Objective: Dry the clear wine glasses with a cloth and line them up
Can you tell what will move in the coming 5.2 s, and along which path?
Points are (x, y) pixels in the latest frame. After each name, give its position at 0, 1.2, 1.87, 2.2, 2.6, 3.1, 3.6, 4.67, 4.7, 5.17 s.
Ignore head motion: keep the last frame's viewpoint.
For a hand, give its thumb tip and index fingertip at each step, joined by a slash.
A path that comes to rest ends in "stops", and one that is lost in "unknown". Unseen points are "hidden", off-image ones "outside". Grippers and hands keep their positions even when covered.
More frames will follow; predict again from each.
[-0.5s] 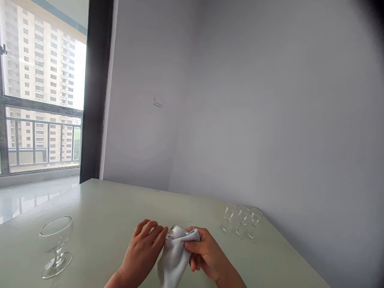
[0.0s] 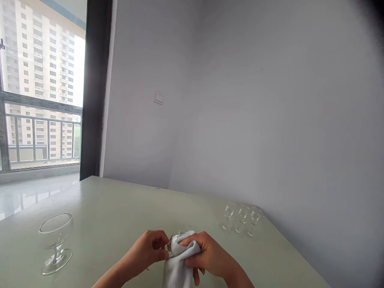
white cloth: (181, 259) (183, 258) (181, 253) (181, 257) (173, 253) (174, 252) (186, 256) (186, 233) (185, 235) (183, 224)
clear wine glass: (172, 245) (176, 242) (173, 235) (172, 245) (169, 236) (169, 235) (172, 250) (157, 216) (158, 216) (170, 230)
left hand: (166, 254)/(167, 251) (169, 252)/(172, 252) (166, 242)/(169, 240) (166, 251)/(167, 253) (164, 239)/(171, 232) (162, 235)/(168, 232) (172, 261)/(165, 267) (157, 221)/(163, 223) (157, 222)/(164, 223) (171, 237)/(176, 241)
right hand: (183, 262)/(180, 254) (187, 254)/(183, 246) (185, 253)/(181, 241) (187, 266)/(177, 248) (179, 249)/(176, 237) (180, 242)/(176, 238) (202, 268)/(178, 258) (202, 235)/(189, 235) (201, 236)/(188, 237) (190, 229)/(187, 222)

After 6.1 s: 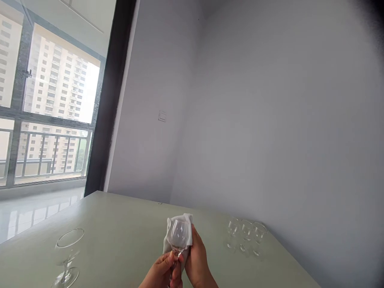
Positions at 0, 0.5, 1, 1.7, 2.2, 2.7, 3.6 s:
white cloth: (179, 230) (170, 239) (191, 237) (168, 251) (188, 268) (171, 260) (160, 266)
clear wine glass: (178, 242) (176, 241) (174, 240) (175, 234) (172, 244) (164, 233) (151, 230)
right hand: (193, 225)/(181, 236) (183, 234)/(177, 253) (192, 239)/(191, 231) (171, 259)/(163, 254) (190, 265)/(185, 263) (173, 256)/(170, 260) (169, 269)/(160, 272)

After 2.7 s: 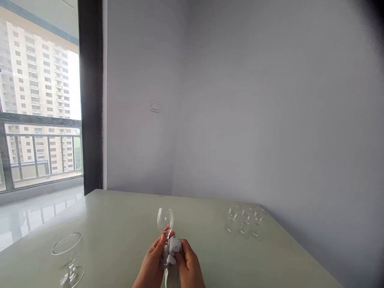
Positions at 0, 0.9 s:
white cloth: (173, 254) (163, 259)
clear wine glass: (165, 228) (151, 227)
right hand: (175, 250)/(172, 253) (172, 261)/(163, 265)

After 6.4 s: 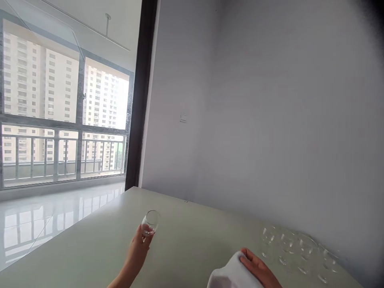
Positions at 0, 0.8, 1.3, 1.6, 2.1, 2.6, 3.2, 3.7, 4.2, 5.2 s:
white cloth: (233, 274) (228, 257) (216, 263) (207, 259) (212, 263) (211, 255) (205, 250) (202, 257) (204, 259) (218, 274)
clear wine glass: (149, 226) (205, 264) (200, 260) (199, 260) (200, 256) (195, 246) (192, 244) (195, 248) (199, 245) (209, 262)
left hand: (153, 230)/(150, 231) (197, 258)/(203, 259) (193, 259)/(204, 253) (192, 264)/(201, 265) (198, 254)/(200, 250) (192, 248)/(193, 253) (189, 246)/(192, 245) (189, 247)/(195, 241) (191, 243)/(197, 242) (204, 268)/(205, 257)
right hand: (237, 257)/(238, 264) (224, 236)/(221, 235) (216, 259)/(208, 253) (213, 258)/(201, 253) (213, 251)/(210, 254) (212, 239)/(219, 250) (211, 259)/(198, 241) (197, 268)/(195, 267) (204, 250)/(199, 251) unknown

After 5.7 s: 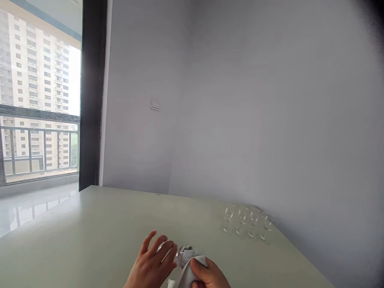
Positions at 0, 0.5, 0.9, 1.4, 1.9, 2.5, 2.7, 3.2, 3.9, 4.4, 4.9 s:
white cloth: (189, 270) (188, 269) (182, 262) (184, 270) (190, 257) (197, 243) (212, 231) (197, 267) (163, 228) (165, 226) (168, 236)
clear wine glass: (179, 255) (177, 265) (172, 256) (179, 253) (177, 263) (184, 272) (179, 252) (161, 233) (156, 234) (165, 242) (170, 242)
left hand: (175, 256)/(177, 250) (177, 279)/(172, 265) (169, 260)/(173, 250) (169, 250)/(176, 247) (173, 270)/(173, 263) (174, 278)/outside (171, 261)/(170, 273) (163, 239)/(163, 241) (161, 243)/(163, 243) (169, 247)/(172, 254) (164, 250)/(173, 262)
right hand: (191, 254)/(186, 266) (182, 284)/(185, 281) (176, 267)/(176, 268) (187, 253)/(184, 265) unknown

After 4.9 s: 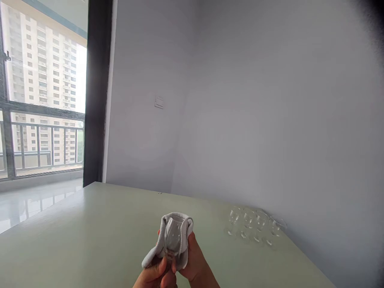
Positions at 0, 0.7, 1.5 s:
white cloth: (171, 238) (176, 229) (170, 227)
clear wine glass: (173, 245) (171, 237) (168, 228)
left hand: (166, 253)/(175, 267) (164, 253)/(169, 248) (162, 247)/(167, 231)
right hand: (188, 224)/(164, 239) (169, 227)/(177, 219) (163, 234)/(162, 229)

